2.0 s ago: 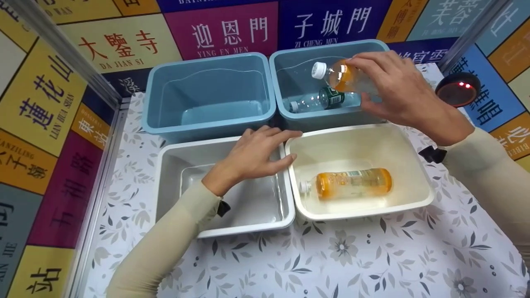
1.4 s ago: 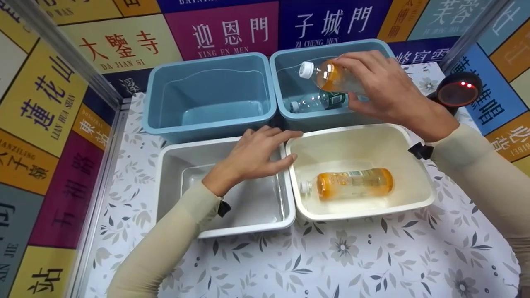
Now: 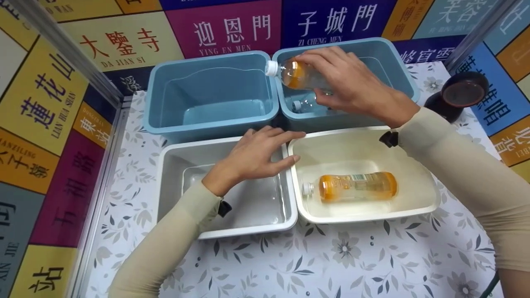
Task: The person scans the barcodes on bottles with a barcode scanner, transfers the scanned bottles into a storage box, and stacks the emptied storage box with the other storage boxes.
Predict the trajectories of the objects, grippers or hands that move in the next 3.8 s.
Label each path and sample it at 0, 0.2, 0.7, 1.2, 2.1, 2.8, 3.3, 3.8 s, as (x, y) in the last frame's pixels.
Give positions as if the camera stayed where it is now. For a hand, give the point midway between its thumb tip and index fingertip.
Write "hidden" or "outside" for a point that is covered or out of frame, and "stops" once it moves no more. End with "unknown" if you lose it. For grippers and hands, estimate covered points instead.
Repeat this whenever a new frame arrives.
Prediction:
orange-labeled plastic bottle with white cap: (310, 76) (304, 77) (294, 73) (281, 71) (251, 64) (224, 61) (214, 68) (224, 86)
right hand: (310, 75) (305, 75) (294, 72) (283, 70) (252, 62) (226, 59) (216, 66) (219, 67)

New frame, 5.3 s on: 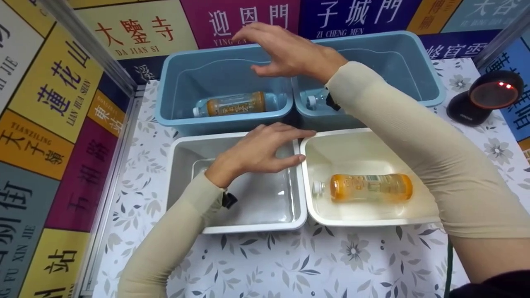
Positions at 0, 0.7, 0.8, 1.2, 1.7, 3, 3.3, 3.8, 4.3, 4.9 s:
right hand: (247, 55) (266, 50) (268, 52) (281, 58) (299, 60) (342, 93) (346, 100) (345, 121) (345, 139) (357, 151)

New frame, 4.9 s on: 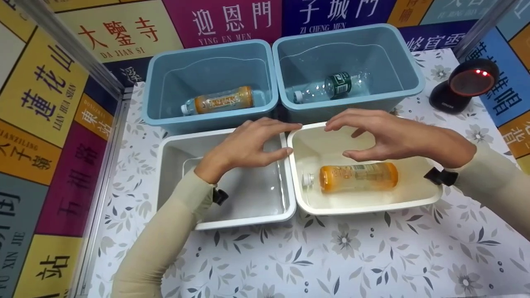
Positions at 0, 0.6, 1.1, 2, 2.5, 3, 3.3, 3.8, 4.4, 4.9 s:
orange-labeled plastic bottle with white cap: (352, 178) (352, 178) (352, 178) (351, 179) (352, 176) (352, 174) (353, 175) (353, 175) (354, 168) (355, 165)
right hand: (341, 141) (338, 153) (331, 166) (329, 176) (331, 171) (333, 167) (334, 170) (338, 174) (336, 170) (340, 169)

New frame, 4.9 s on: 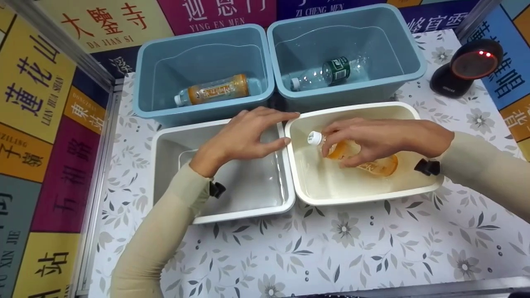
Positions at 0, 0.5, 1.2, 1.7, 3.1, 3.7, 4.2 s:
orange-labeled plastic bottle with white cap: (354, 153) (358, 153) (357, 148) (358, 142) (387, 114) (410, 98) (433, 85)
right hand: (339, 158) (339, 143) (340, 143) (343, 136) (382, 102) (408, 81) (432, 63)

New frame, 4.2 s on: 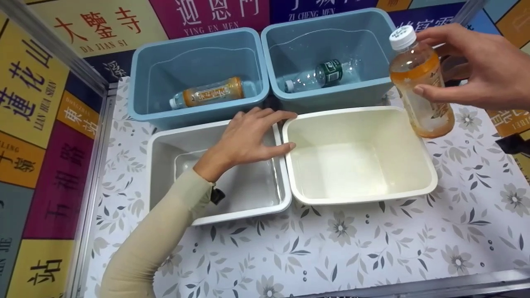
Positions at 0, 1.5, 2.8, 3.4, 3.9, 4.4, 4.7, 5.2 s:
orange-labeled plastic bottle with white cap: (422, 85) (448, 66) (460, 65) (463, 62) (465, 60) (465, 64) (469, 63) (469, 61)
right hand: (421, 64) (445, 38) (459, 38) (467, 33) stops

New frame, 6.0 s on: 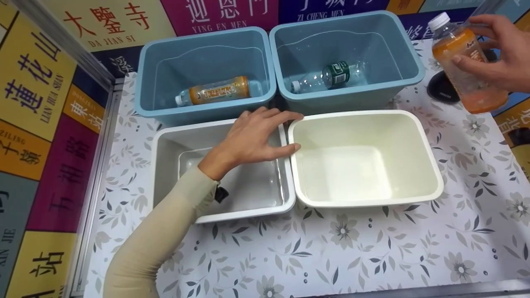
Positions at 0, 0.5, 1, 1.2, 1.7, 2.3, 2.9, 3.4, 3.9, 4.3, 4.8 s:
orange-labeled plastic bottle with white cap: (466, 65) (456, 62) (446, 62) (439, 59) (415, 57) (381, 51) (349, 53) (320, 54) (303, 56) (292, 56) (276, 54)
right hand: (467, 37) (458, 38) (444, 41) (435, 42) (412, 46) (379, 46) (344, 48) (314, 50) (296, 52) (285, 52) (270, 50)

